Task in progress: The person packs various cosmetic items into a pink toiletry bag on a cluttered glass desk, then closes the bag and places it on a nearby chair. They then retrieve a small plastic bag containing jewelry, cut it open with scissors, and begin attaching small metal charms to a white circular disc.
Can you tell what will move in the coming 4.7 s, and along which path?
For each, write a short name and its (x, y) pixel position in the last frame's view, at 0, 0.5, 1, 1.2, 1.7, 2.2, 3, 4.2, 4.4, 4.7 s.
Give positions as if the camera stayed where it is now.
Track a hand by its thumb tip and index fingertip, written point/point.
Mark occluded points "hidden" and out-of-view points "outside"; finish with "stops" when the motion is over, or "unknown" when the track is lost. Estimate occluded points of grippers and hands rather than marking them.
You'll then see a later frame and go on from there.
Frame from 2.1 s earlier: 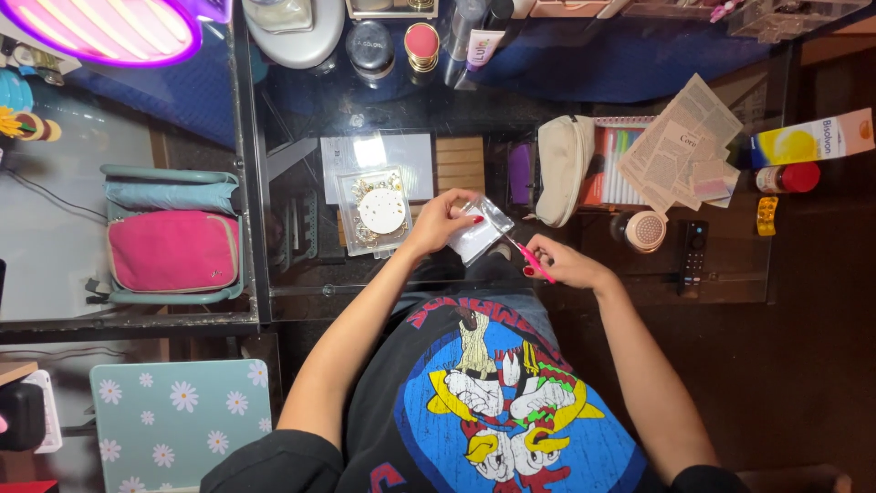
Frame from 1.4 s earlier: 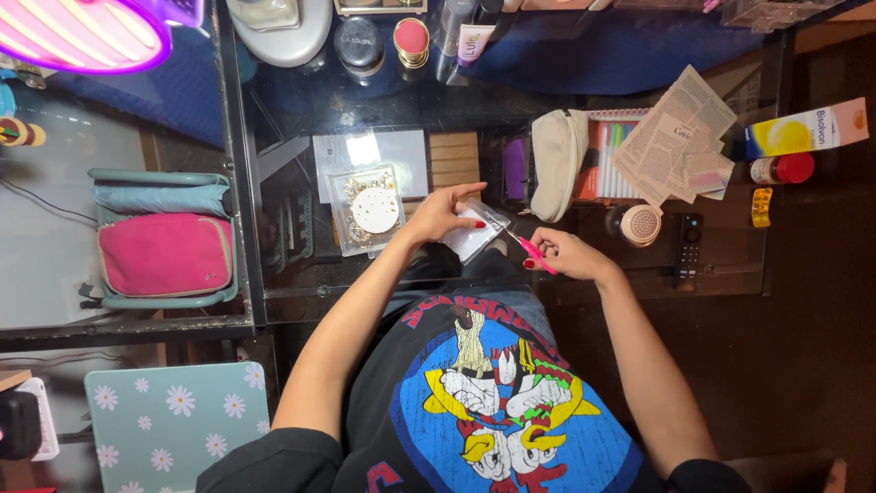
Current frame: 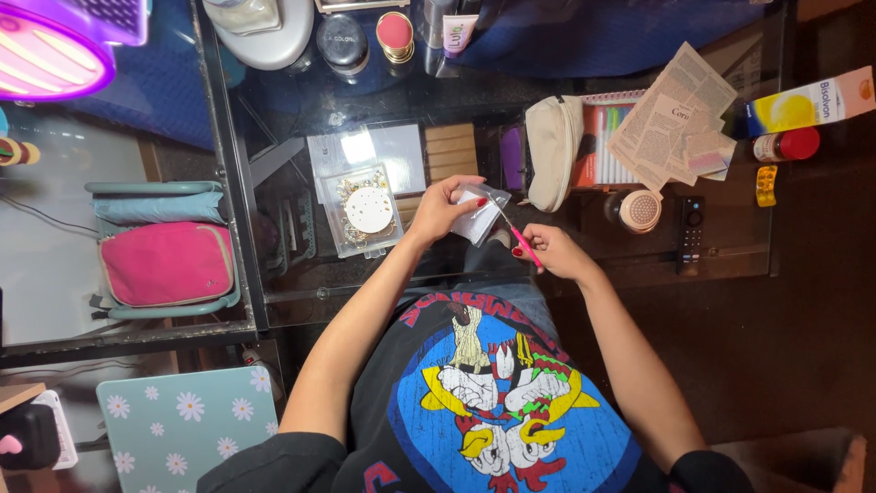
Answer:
pink-handled scissors: (519, 237) (507, 233) (502, 213) (512, 194) (518, 169) (471, 164) stops
small clear plastic bag with white card: (478, 215) (473, 216) (467, 213) (460, 210) (451, 242) (442, 245) (458, 140) (445, 54) stops
white circular disc: (370, 210) (370, 210) (370, 210) (370, 210) (370, 210) (370, 210) (370, 210) (387, 208) (386, 211) (392, 225)
left hand: (480, 204)/(483, 180) (478, 204)/(481, 181) (470, 198)/(469, 174) (460, 198)/(458, 175) (445, 233)/(447, 210) (437, 229)/(433, 211) (353, 228)/(347, 217) (390, 224)/(367, 194) (385, 220)/(370, 204) (374, 226)/(371, 221)
right hand: (516, 252)/(523, 251) (500, 247)/(507, 247) (496, 225)/(501, 226) (509, 210)/(523, 202) (522, 197)/(549, 162) (473, 224)/(471, 207) (481, 141)/(485, 133) (488, 99)/(505, 72) (489, 155)/(498, 146) (430, 215)/(418, 205)

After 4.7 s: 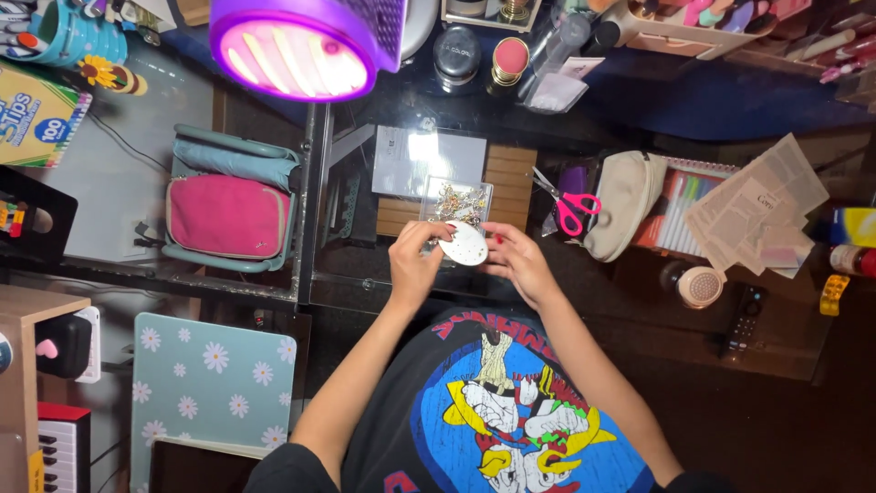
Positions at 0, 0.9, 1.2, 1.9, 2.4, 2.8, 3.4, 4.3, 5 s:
pink-handled scissors: (565, 204) (565, 204) (565, 204) (565, 204) (565, 204) (565, 204) (600, 185) (619, 188) (619, 188)
white circular disc: (463, 244) (485, 236) (495, 270) (489, 264) (508, 142) (485, 133) stops
left hand: (445, 240)/(446, 235) (462, 247)/(467, 236) (470, 278)/(476, 277) (459, 258)/(456, 251) (408, 239)/(405, 225) (413, 244)/(412, 232) (427, 244)/(425, 233) (431, 246)/(429, 235) (438, 246)/(437, 232)
right hand: (497, 240)/(485, 228) (504, 256)/(508, 236) (522, 260)/(533, 246) (521, 259)/(514, 256) (515, 161)/(517, 155) (500, 155)/(511, 142) (589, 187)/(598, 179) (540, 230)/(544, 221) (476, 233)/(475, 226)

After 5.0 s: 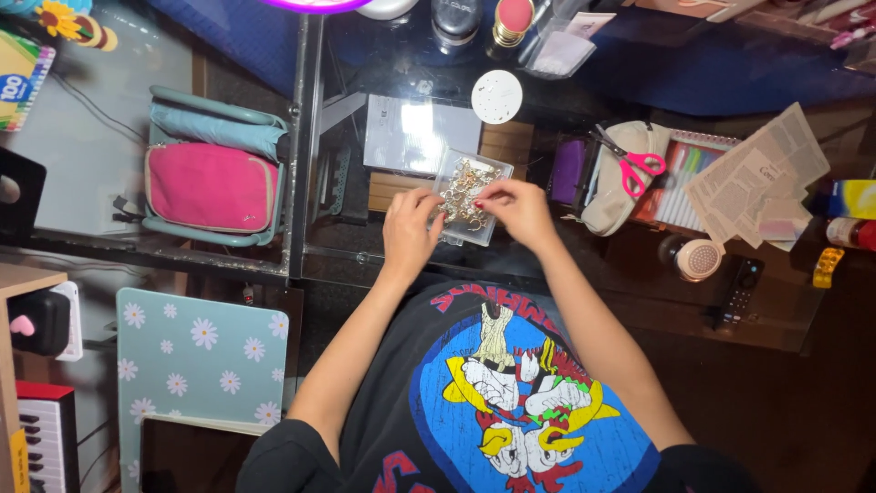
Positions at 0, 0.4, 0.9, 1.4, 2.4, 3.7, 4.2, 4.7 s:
gold hoop earring: hidden (536, 190) (545, 196) (570, 200) stops
left hand: (443, 217)/(443, 202) (470, 218)/(472, 218) (460, 222)/(468, 212) (469, 214)/(467, 215) (572, 203)/(572, 199) (453, 217)/(447, 213) (492, 203)/(485, 199) (527, 177)/(525, 177)
right hand: (482, 204)/(482, 197) (543, 190)/(541, 184) (550, 192)/(550, 185) (500, 209)/(503, 200) (592, 200)/(604, 188) (480, 217)/(476, 210) (517, 209)/(517, 203) (582, 192)/(585, 181)

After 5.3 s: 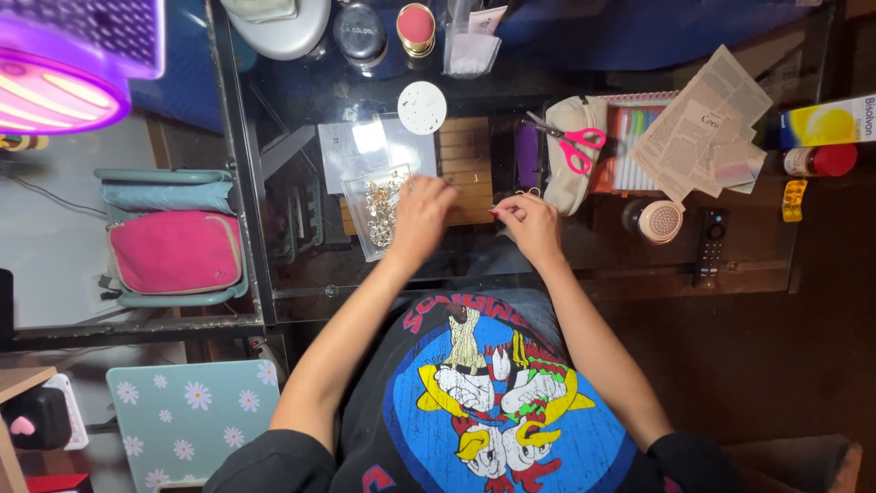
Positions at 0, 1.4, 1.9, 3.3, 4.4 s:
white circular disc: (422, 107) (422, 107) (422, 107) (422, 107) (444, 159)
small metal stud charm: (475, 177) (436, 182) (430, 166) (423, 158) (432, 164)
left hand: (454, 207)/(460, 190) (419, 190)/(423, 184) (417, 176)/(419, 169) (414, 156)/(413, 153) (422, 166)/(420, 154)
right hand: (497, 210)/(500, 208) (443, 180)/(443, 193) (437, 164)/(433, 182) (436, 157)/(435, 155) (448, 156)/(450, 151)

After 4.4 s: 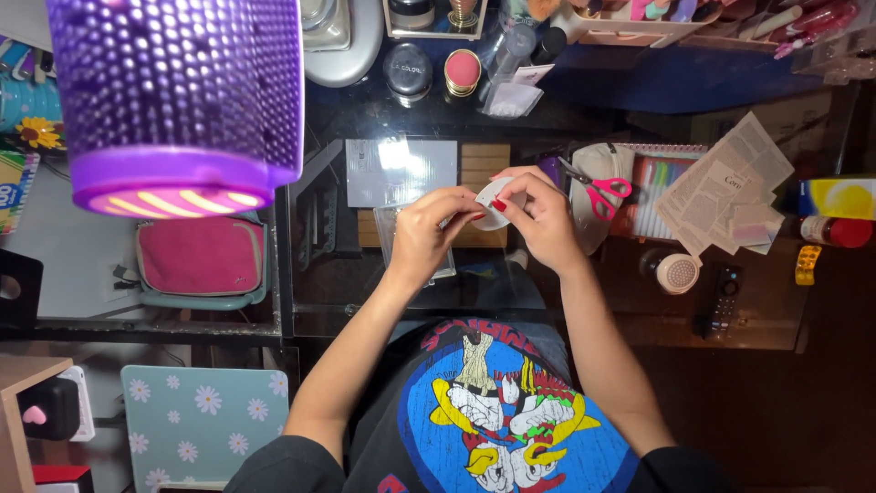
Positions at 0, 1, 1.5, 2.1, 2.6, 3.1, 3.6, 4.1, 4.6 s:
white circular disc: (493, 204) (501, 300) (527, 372) (517, 365) (514, 361) (522, 370) (509, 337) stops
small metal stud charm: (485, 211) (475, 281) (533, 358) (526, 348) (522, 343) (527, 350) (511, 325) stops
left hand: (476, 213)/(476, 202) (470, 282)/(469, 272) (524, 362)/(523, 346) (518, 354)/(520, 342) (514, 347)/(519, 336) (512, 359)/(521, 344) (500, 329)/(506, 318) (502, 325)/(504, 299) (499, 323)/(500, 300)
right hand: (499, 203)/(501, 199) (522, 293)/(531, 285) (542, 350)/(553, 346) (536, 346)/(543, 335) (536, 344)/(543, 333) (534, 345)/(544, 333) (520, 324)/(525, 303) (521, 327)/(527, 312) (516, 329)/(524, 313)

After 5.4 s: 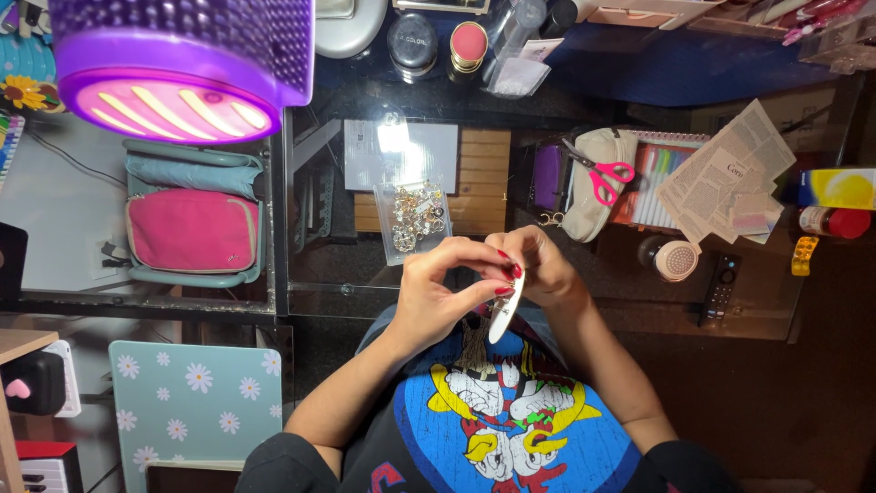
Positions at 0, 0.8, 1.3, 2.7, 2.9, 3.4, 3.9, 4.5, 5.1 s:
white circular disc: (506, 307) (500, 298) (482, 249) (489, 250) stops
left hand: (500, 286)/(498, 261) (494, 277)/(490, 259) (480, 246)/(478, 231) (462, 236)/(463, 230) (477, 226)/(477, 213) (489, 251)/(489, 241) (490, 249)/(487, 242) (477, 233)/(474, 229) (456, 242)/(467, 233)
right hand: (515, 290)/(523, 274) (507, 277)/(513, 268) (531, 222)/(526, 210) (511, 182)/(514, 176) (497, 204)/(497, 199) (502, 247)/(496, 245) (501, 242)/(491, 251) (496, 236)/(494, 237) (467, 199)/(468, 192)

